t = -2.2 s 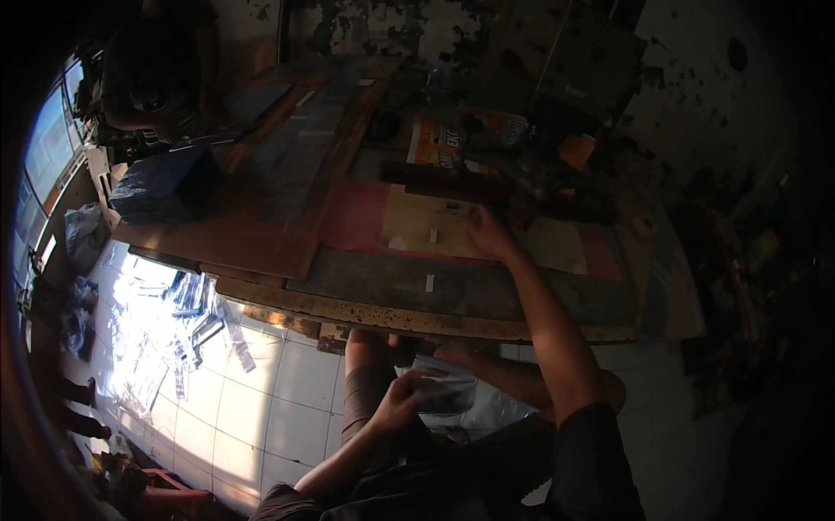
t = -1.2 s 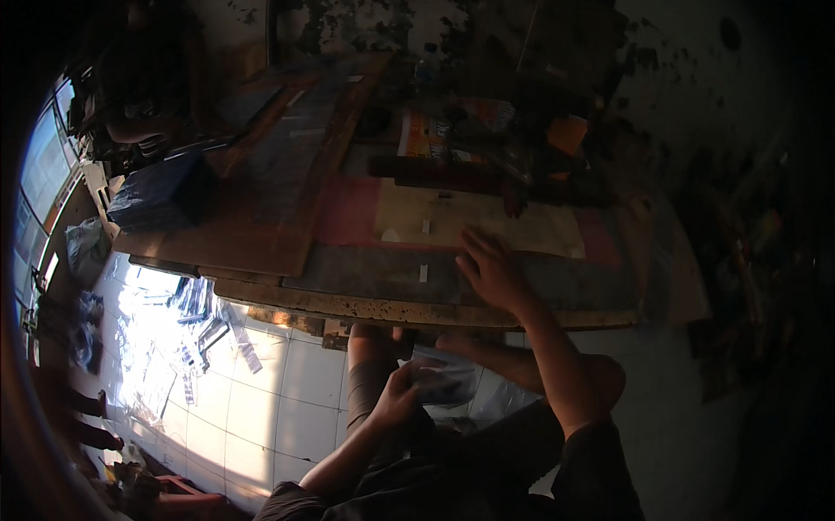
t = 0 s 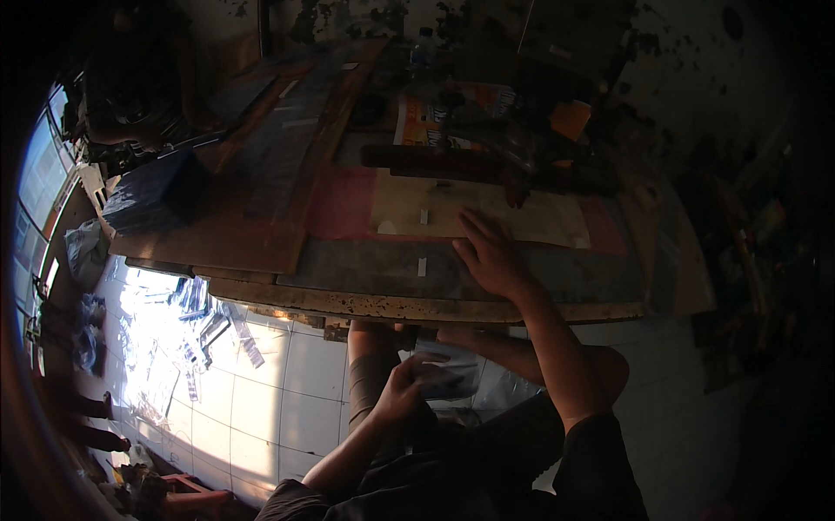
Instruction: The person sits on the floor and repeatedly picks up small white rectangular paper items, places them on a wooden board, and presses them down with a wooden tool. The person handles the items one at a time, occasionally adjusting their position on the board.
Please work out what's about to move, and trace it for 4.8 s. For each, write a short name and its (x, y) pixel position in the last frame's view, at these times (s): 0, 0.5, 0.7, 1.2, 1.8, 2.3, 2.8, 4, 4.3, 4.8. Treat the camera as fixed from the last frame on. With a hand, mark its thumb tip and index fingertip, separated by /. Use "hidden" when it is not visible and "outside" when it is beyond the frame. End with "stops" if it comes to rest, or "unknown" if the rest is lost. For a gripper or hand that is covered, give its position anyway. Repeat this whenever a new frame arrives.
right hand: (457, 245)/(463, 217) (457, 247)/(463, 216) (457, 247)/(464, 219) (458, 248)/(465, 217) (507, 342)/(520, 313) (492, 333)/(524, 321) (491, 336)/(525, 325) (498, 357)/(510, 342) (498, 344)/(491, 332) (493, 279)/(482, 260)

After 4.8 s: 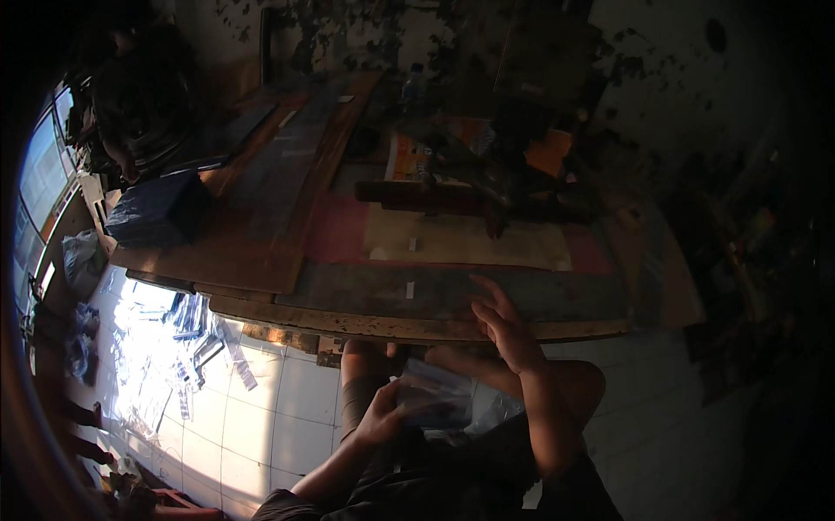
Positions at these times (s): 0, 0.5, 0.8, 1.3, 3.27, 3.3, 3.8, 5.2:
stack of clear plastic sleeves: (436, 396) (449, 397) (454, 394) (458, 404) (482, 415) stops
left hand: (419, 408)/(429, 387) (440, 405)/(448, 390) (448, 395)/(455, 387) (452, 397)/(459, 388) (454, 434)/(471, 415) stops
right hand: (479, 299)/(470, 283) (501, 307)/(508, 269) (547, 291)/(552, 258) (560, 268)/(571, 222) (584, 300)/(608, 277) (583, 297)/(605, 275) (577, 272)/(586, 262) (588, 275)/(589, 271)

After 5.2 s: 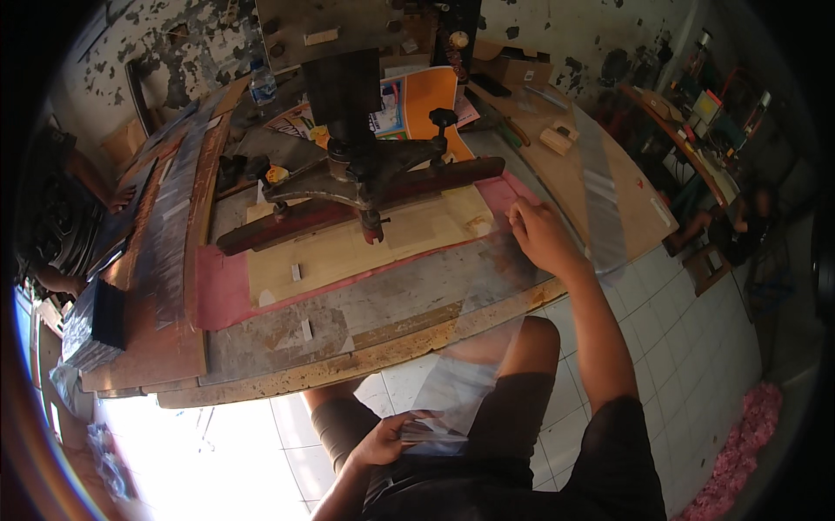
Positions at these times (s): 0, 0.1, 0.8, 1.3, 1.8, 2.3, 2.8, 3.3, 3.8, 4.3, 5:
stack of clear plastic sleeves: (444, 414) (444, 415) (440, 420) (420, 446) (399, 388) (388, 395) (397, 407) stops
clear plastic sleeve: hidden hidden hidden (426, 423) (387, 394) (318, 331) (345, 307) (333, 282) stops
left hand: (424, 442)/(434, 420) (425, 441)/(435, 421) (425, 445)/(432, 428) (395, 462)/(409, 446) (387, 387)/(386, 367) (379, 399)/(382, 381) (389, 421)/(392, 396) (380, 420)/(381, 396) stops
right hand: (518, 227)/(518, 222) (519, 232)/(519, 224) (483, 374)/(488, 368) (422, 407)/(422, 400) outside (342, 308)/(318, 295) (361, 323)/(353, 286) (346, 302)/(341, 265) stops

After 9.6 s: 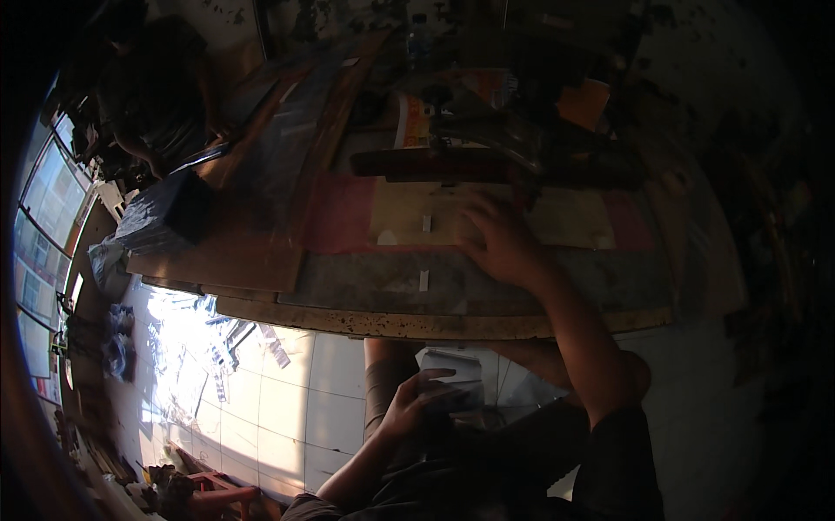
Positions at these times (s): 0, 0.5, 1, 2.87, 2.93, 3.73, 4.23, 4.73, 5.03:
right hand: (465, 235)/(467, 211) (465, 254)/(470, 228) (463, 250)/(467, 219) (460, 258)/(464, 224) (460, 258)/(465, 224) (458, 258)/(464, 222) (490, 325)/(489, 291) (535, 339)/(568, 323) (535, 339)/(566, 325)

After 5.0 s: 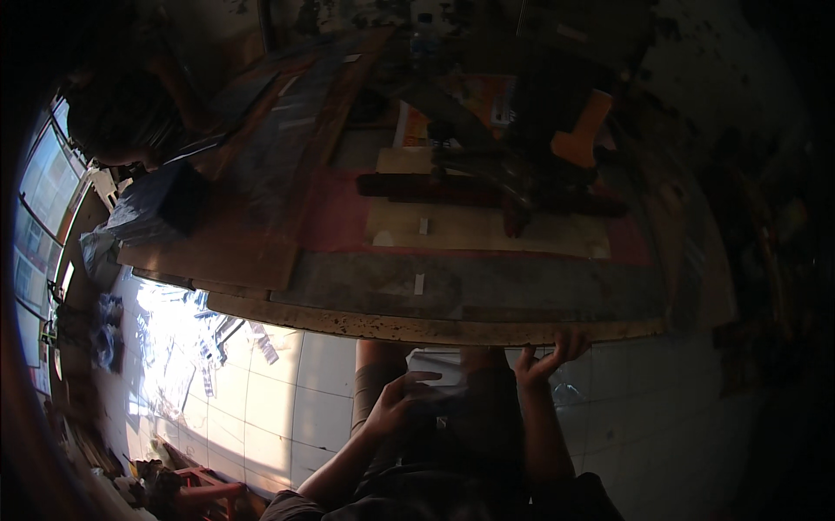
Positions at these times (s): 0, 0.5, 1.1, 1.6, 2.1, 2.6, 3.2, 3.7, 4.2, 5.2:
stack of clear plastic sleeves: (436, 380) (436, 380) (437, 381) (439, 394) (448, 404) (457, 392) (460, 379) stops
clear plastic sleeve: (454, 247) (454, 247) (454, 247) (454, 247) (454, 247) (459, 256) (486, 271) (496, 277) (518, 260) (545, 142)
left hand: (421, 397)/(431, 377) (422, 398)/(430, 382) (420, 399)/(430, 380) (420, 410)/(431, 386) (423, 423)/(439, 397) (448, 403)/(459, 384) (452, 373)/(461, 365) (452, 373)/(461, 366) (452, 372)/(461, 364) (445, 379)/(456, 361)
right hand: (527, 345)/(559, 332) (526, 343)/(558, 333) (527, 343)/(560, 332) (498, 373)/(492, 354) (495, 300)/(490, 269) (486, 299)/(490, 251) (512, 312)/(522, 255) (522, 304)/(534, 251) (551, 257)/(555, 215) (595, 126)/(574, 61)

